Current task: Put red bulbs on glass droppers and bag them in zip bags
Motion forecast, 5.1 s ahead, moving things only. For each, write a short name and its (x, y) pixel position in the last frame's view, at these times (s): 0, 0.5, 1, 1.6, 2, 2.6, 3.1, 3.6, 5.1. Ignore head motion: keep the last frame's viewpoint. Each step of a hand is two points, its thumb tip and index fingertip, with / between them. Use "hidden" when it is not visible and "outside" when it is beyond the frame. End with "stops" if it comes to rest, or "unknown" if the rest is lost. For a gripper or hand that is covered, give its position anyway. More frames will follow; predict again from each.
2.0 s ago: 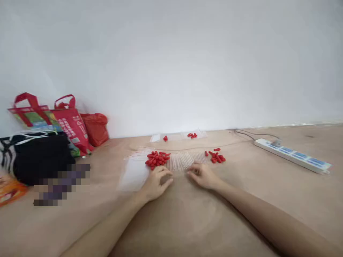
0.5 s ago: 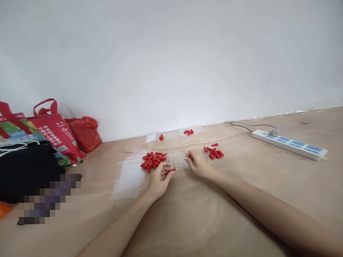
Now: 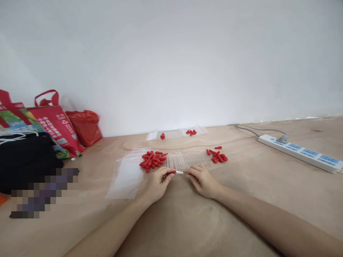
red rubber bulb: (171, 172) (171, 176) (172, 180) (173, 181) (172, 175) (195, 151) stops
clear glass dropper tube: (181, 173) (181, 175) (183, 178) (183, 180) (181, 175) (200, 158) (200, 161) stops
red rubber bulb: hidden hidden hidden hidden hidden hidden hidden (217, 149) (195, 164)
left hand: (173, 174)/(176, 173) (175, 176)/(178, 177) (177, 179)/(179, 182) (178, 183)/(180, 186) (175, 175)/(177, 175) (174, 177)/(175, 178) (173, 177)/(175, 178) (172, 175)/(173, 176) (174, 156)/(173, 160)
right hand: (189, 176)/(182, 174) (187, 179)/(181, 178) (187, 178)/(184, 181) (186, 180)/(185, 184) (186, 175)/(183, 176) (200, 157)/(200, 155) (212, 150)/(214, 151) (215, 153)/(215, 154) (200, 166)/(191, 164)

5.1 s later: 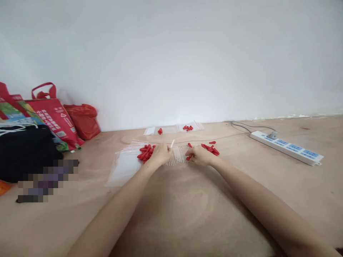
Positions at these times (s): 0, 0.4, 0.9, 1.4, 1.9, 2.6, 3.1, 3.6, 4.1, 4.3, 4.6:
red rubber bulb: (189, 157) (182, 161) (180, 165) (180, 168) (180, 170) (179, 173) (180, 174) (179, 162) (196, 139) (191, 144) (192, 145)
clear glass dropper tube: (172, 145) (169, 167) (169, 167) (170, 168) (171, 170) (170, 173) (170, 174) (170, 168) (198, 147) (196, 151) (197, 152)
left hand: (169, 150)/(169, 153) (164, 167)/(168, 168) (164, 169)/(167, 171) (165, 170)/(169, 170) (167, 172)/(171, 172) (166, 175)/(171, 174) (168, 175)/(172, 176) (171, 173)/(173, 172) (169, 172)/(170, 171) (168, 172)/(170, 174) (169, 173)/(170, 175)
right hand: (193, 159)/(185, 157) (185, 162)/(182, 160) (181, 169)/(176, 167) (179, 171)/(175, 170) (179, 171)/(176, 173) (178, 176)/(176, 177) (177, 178)/(176, 178) (177, 164)/(177, 156) (196, 141)/(196, 137) (191, 144)/(195, 141) (202, 146)/(203, 146)

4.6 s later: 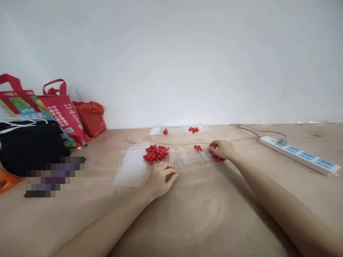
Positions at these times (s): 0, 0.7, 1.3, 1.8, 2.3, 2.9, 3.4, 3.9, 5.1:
red rubber bulb: hidden (217, 147) (199, 161) (194, 159) (189, 167) (188, 169) (188, 171) stops
clear glass dropper tube: hidden hidden hidden (176, 158) (179, 167) (180, 170) (180, 172) stops
left hand: (176, 174)/(177, 177) (182, 154)/(177, 154) (183, 150)/(175, 149) (175, 159)/(176, 159) (174, 168)/(176, 169) (174, 171)/(179, 170) (174, 171)/(179, 172) (175, 172)/(179, 173) (176, 175)/(181, 176)
right hand: (209, 148)/(210, 148) (210, 148)/(210, 149) (194, 164)/(195, 161) (193, 162)/(192, 162) (188, 170)/(185, 169) (187, 171)/(184, 170) (188, 173)/(185, 172) (187, 174)/(185, 173) (186, 177)/(184, 176)

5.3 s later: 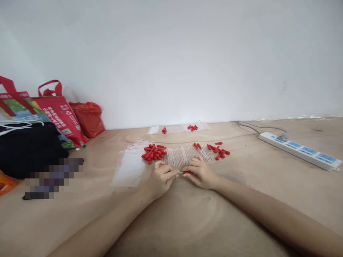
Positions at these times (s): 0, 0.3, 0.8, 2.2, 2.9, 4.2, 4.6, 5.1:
red rubber bulb: (186, 172) (192, 150) (202, 142) (202, 145) stops
clear glass dropper tube: (180, 172) (185, 160) (205, 150) (207, 153) stops
red rubber bulb: hidden hidden hidden (218, 154) (183, 164) (184, 169) stops
clear glass dropper tube: hidden hidden hidden (185, 151) (174, 165) (176, 168) stops
left hand: (176, 173)/(180, 173) (175, 171)/(178, 161) (175, 170)/(178, 169) (186, 149)/(180, 149) (169, 166)/(172, 167) (168, 168)/(176, 169) (167, 168)/(177, 169) (171, 170)/(176, 171)
right hand: (184, 175)/(182, 174) (190, 153)/(190, 148) (202, 142)/(202, 143) (214, 155)/(215, 156) (184, 166)/(182, 165) (182, 171)/(181, 171) stops

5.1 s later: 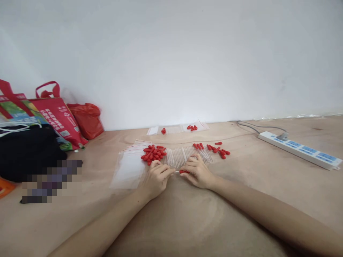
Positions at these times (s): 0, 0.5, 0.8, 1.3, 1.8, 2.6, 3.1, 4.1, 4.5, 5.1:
red rubber bulb: (183, 171) (182, 169) (183, 171) (182, 171) (185, 159) (206, 144) stops
clear glass dropper tube: (176, 172) (176, 170) (176, 171) (175, 172) (178, 166) (209, 153) stops
red rubber bulb: hidden hidden hidden hidden hidden hidden hidden (213, 145) (192, 155) (184, 168)
clear glass dropper tube: hidden hidden hidden hidden hidden hidden hidden (174, 158) (173, 166) (174, 168)
left hand: (170, 171)/(176, 172) (170, 170)/(175, 172) (171, 172)/(175, 175) (173, 172)/(177, 174) (174, 171)/(176, 171) (175, 173)/(176, 174) (181, 157)/(178, 159) (174, 158)/(173, 160) (169, 167)/(172, 167) (169, 168)/(173, 169)
right hand: (181, 174)/(180, 174) (182, 172)/(179, 171) (181, 173)/(179, 173) (179, 174)/(178, 174) (182, 163)/(181, 159) (205, 143)/(208, 139) (208, 146)/(212, 148) (211, 147)/(212, 151) (198, 157)/(194, 154) (189, 171)/(180, 167)

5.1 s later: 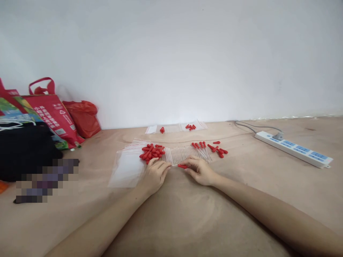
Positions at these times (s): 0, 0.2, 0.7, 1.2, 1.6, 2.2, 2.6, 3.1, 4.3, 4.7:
red rubber bulb: (183, 166) (183, 166) (185, 170) (186, 171) (187, 172) (186, 173) (184, 171) (186, 167) (201, 139) (206, 143)
clear glass dropper tube: (173, 166) (174, 167) (178, 170) (178, 171) (179, 171) (178, 173) (177, 171) (177, 169) (204, 148) (209, 152)
left hand: (168, 167)/(172, 167) (169, 168)/(173, 167) (170, 171)/(178, 171) (169, 171)/(177, 170) (170, 172)/(178, 172) (171, 173)/(179, 173) (174, 172)/(179, 172) (174, 172)/(178, 171) (170, 170)/(172, 169) (169, 169)/(169, 170)
right hand: (187, 170)/(179, 166) (185, 170)/(179, 166) (184, 172)/(180, 172) (183, 174)/(181, 174) (182, 176)/(183, 175) (181, 177)/(181, 176) (181, 174)/(177, 172) (183, 169)/(185, 171) (199, 141)/(198, 139) (212, 142)/(214, 143)

